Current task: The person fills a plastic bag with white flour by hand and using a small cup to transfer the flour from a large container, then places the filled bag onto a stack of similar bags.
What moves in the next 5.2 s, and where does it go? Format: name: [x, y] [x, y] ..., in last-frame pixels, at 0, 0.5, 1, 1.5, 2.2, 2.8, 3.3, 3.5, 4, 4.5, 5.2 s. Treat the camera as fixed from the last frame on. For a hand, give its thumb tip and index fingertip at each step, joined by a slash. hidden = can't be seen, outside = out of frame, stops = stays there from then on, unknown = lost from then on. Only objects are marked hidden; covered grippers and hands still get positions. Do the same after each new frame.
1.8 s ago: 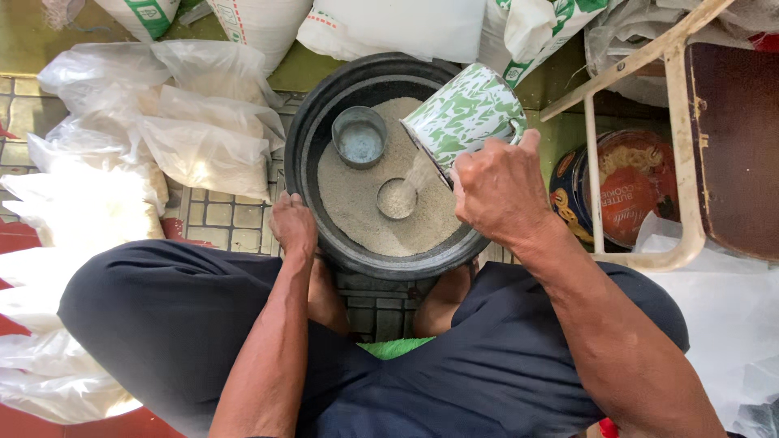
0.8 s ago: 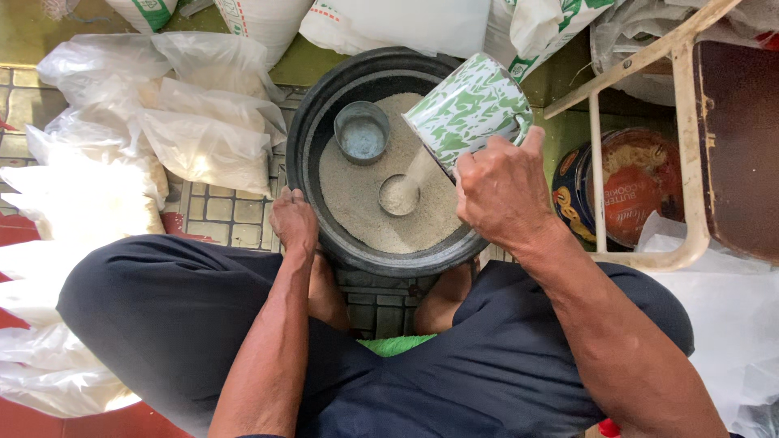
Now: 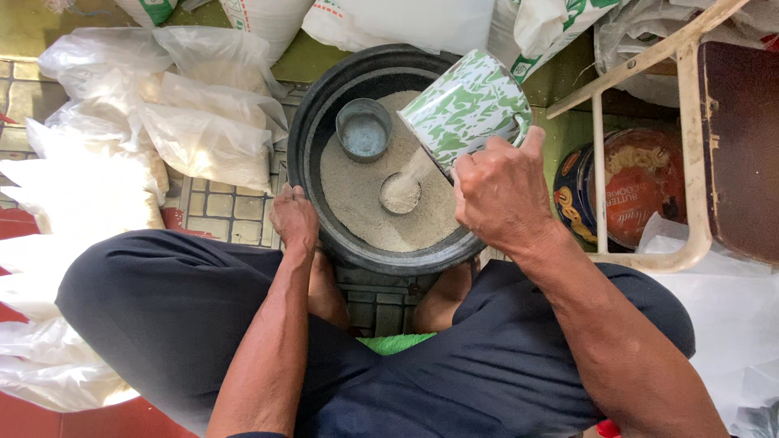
green and white enamel mug: [464, 111] [464, 113] [474, 102] [468, 107] [487, 96] [449, 121] [439, 123] stops
gray plastic pipe: hidden hidden hidden hidden hidden hidden hidden hidden hidden [277, 179] [258, 171]
left hand: [298, 190]/[299, 194] [297, 189]/[298, 192] [295, 185]/[297, 189] [295, 184]/[298, 189] [296, 184]/[299, 189] [297, 186]/[303, 195] [282, 194]/[290, 200] [282, 208]/[284, 216] [299, 218]/[297, 224] [283, 208]/[289, 217] [231, 216]/[240, 228]
right hand: [461, 173]/[470, 181] [470, 182]/[472, 185] [476, 176]/[475, 174] [474, 182]/[469, 181] [489, 154]/[491, 164] [465, 131]/[463, 140] [458, 131]/[464, 138] [465, 140]/[474, 148] [435, 206]/[443, 186] [425, 212]/[426, 206] [425, 177]/[424, 171]

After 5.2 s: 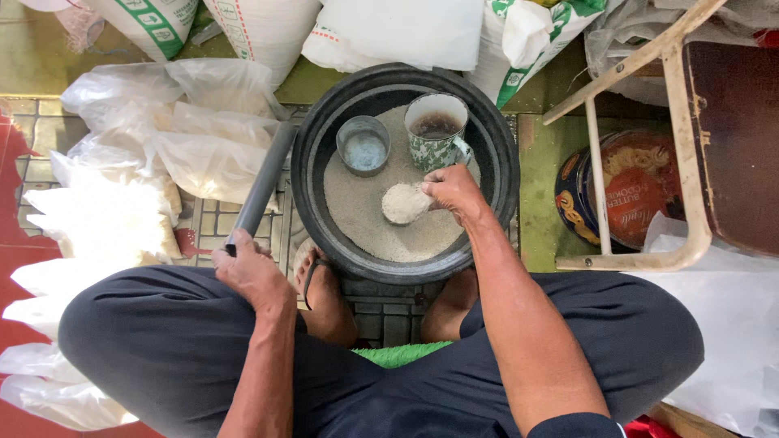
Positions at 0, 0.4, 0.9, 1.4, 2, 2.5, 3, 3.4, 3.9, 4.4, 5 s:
tall dark metal measuring cup: [402, 204] [402, 204] [402, 204] [402, 204] [402, 204] [402, 204] [402, 204] [402, 204] [396, 198] [396, 201] [392, 184]
gray plastic pipe: [260, 187] [307, 175] [387, 174] [392, 204] [394, 167] [407, 139] [358, 99] [257, 45] [283, 144] [252, 212] [252, 212]
left hand: [236, 231]/[245, 243] [272, 216]/[280, 222] [339, 196]/[344, 203] [361, 217]/[361, 222] [362, 198]/[361, 202] [361, 181]/[359, 183] [385, 166]/[380, 174] [259, 130]/[262, 144] [289, 198]/[281, 188] [290, 216]/[290, 223] [373, 164]/[380, 168]
right hand: [422, 186]/[422, 181] [425, 184]/[424, 176] [418, 206]/[409, 188] [424, 238]/[434, 227] [426, 219]/[436, 208] [428, 199]/[429, 192] [386, 199]/[385, 189] [402, 185]/[411, 182] [376, 219]/[404, 176] [382, 218]/[397, 182] [375, 202]/[395, 160]

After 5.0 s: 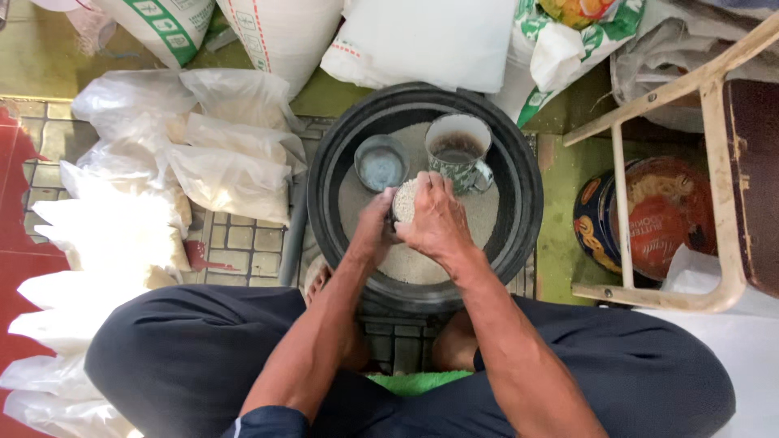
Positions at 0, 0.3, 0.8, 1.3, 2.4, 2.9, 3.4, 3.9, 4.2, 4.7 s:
tall dark metal measuring cup: [411, 206] [419, 203] [433, 186] [431, 157] [442, 126] [433, 120] [438, 114] [438, 91] [447, 87] [459, 74]
left hand: [394, 187]/[399, 189] [404, 179]/[412, 180] [386, 179]/[398, 187] [307, 186]/[315, 199] stops
right hand: [397, 228]/[419, 186] [410, 206]/[438, 173] [439, 187]/[446, 178] [435, 154]/[466, 147] [436, 119]/[474, 112] [433, 108]/[468, 97] [435, 106]/[472, 94] [434, 89]/[472, 70] [437, 84]/[482, 61] [443, 75]/[488, 57]

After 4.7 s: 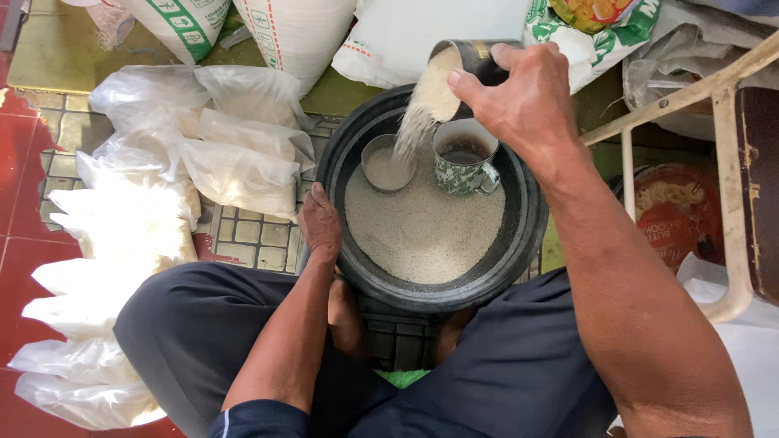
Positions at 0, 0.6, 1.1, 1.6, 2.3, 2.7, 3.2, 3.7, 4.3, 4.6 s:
tall dark metal measuring cup: [467, 75] [475, 62] [473, 51] [470, 55] [460, 50] [465, 45] [451, 48] [456, 41] [438, 40] [446, 39]
right hand: [451, 76]/[496, 59] [446, 73]/[493, 77] [442, 71]/[479, 56] [438, 74]/[475, 48] [427, 80]/[465, 53] [431, 76]/[471, 47] [420, 83]/[458, 48] [423, 77]/[464, 41] [413, 82]/[446, 32] [418, 81]/[454, 35]

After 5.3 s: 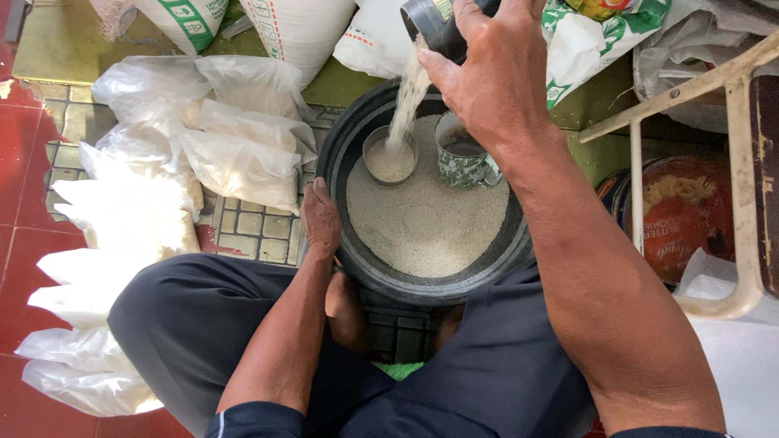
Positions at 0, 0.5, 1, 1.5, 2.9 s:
tall dark metal measuring cup: [446, 19] [436, 23] [436, 27] [435, 22] [429, 30]
right hand: [417, 56]/outside [413, 64]/[451, 9] [414, 67]/[451, 9] [419, 59]/outside [413, 70]/outside

